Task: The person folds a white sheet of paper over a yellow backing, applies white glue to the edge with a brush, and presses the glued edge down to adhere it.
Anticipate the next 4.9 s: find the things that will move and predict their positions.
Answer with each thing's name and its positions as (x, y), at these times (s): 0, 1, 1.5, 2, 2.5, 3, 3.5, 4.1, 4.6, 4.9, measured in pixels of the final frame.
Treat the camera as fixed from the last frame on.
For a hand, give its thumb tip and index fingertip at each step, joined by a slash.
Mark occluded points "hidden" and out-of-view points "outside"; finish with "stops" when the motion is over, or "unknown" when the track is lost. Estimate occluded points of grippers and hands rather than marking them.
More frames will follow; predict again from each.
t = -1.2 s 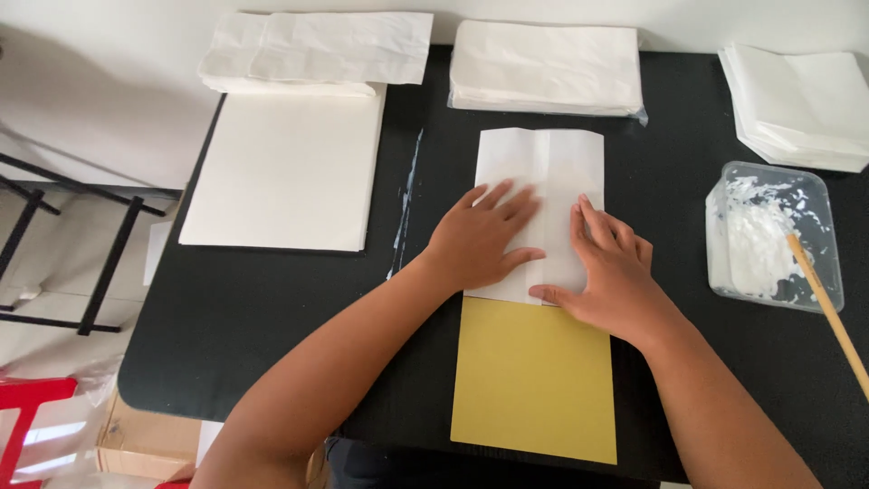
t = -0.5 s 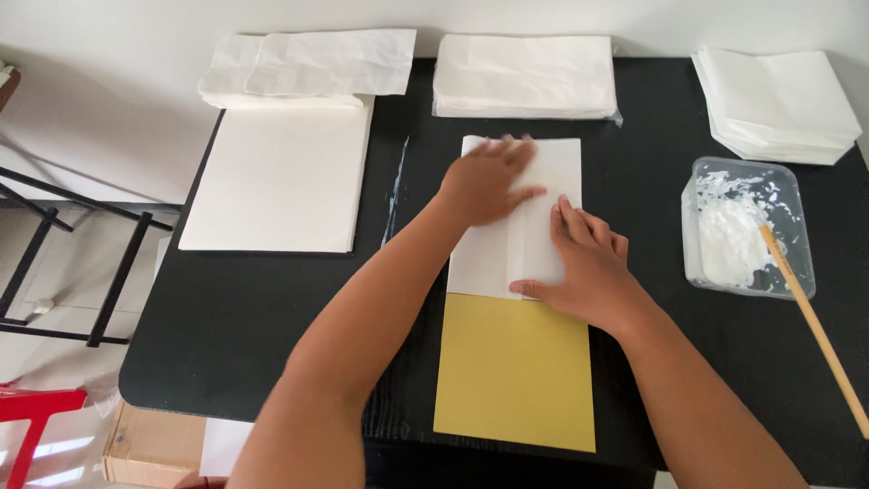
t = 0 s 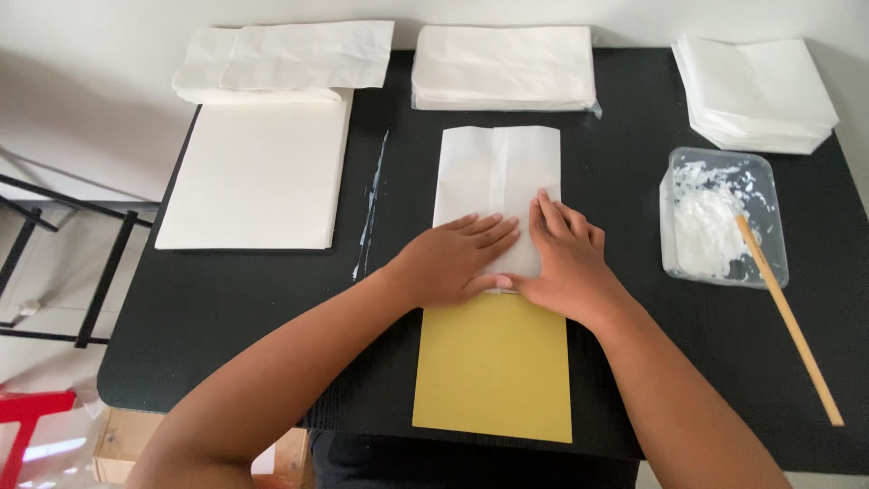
left hand: (508, 281)/(517, 231) (498, 304)/(502, 241) (500, 217)/(507, 181) (500, 217)/(498, 168) (496, 303)/(505, 267) (481, 290)/(494, 263) (481, 299)/(492, 270) (474, 286)/(489, 263) (464, 267)/(479, 254) (468, 265)/(485, 244)
right hand: (494, 281)/(532, 210) (522, 241)/(529, 212) (519, 250)/(528, 213) (524, 255)/(528, 212) (537, 246)/(527, 212) (522, 245)/(509, 213) (496, 222)/(492, 196) (486, 161)/(497, 136) (499, 297)/(493, 249) (492, 323)/(483, 266)

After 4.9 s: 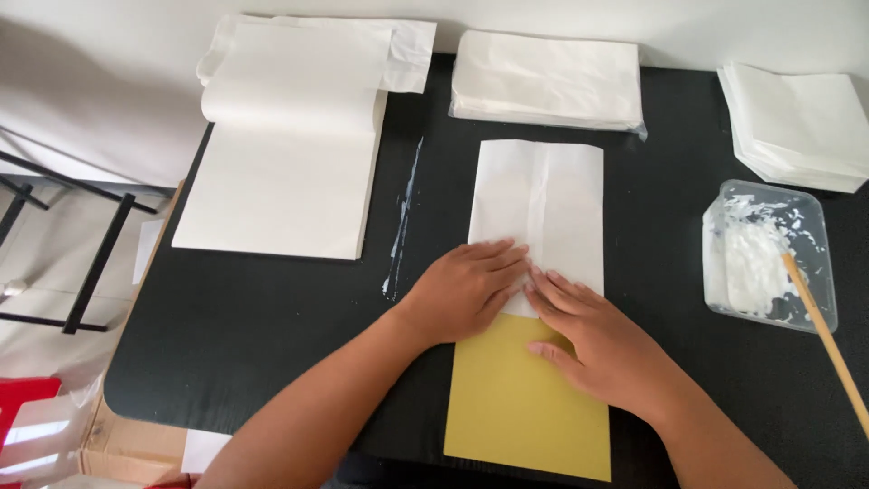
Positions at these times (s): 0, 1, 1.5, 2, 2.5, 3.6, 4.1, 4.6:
left hand: (513, 287)/(530, 265) (547, 199)/(560, 162) (555, 210)/(561, 169) (537, 355)/(532, 330) (537, 304)/(539, 246) (528, 306)/(537, 251) (520, 273)/(517, 225) (515, 268)/(523, 229)
right hand: (532, 348)/(524, 286) (542, 371)/(533, 320) (551, 342)/(541, 324) (561, 313)/(548, 316) (557, 272)/(545, 234) (537, 285)/(560, 216) (529, 311)/(548, 235) (533, 331)/(533, 267)

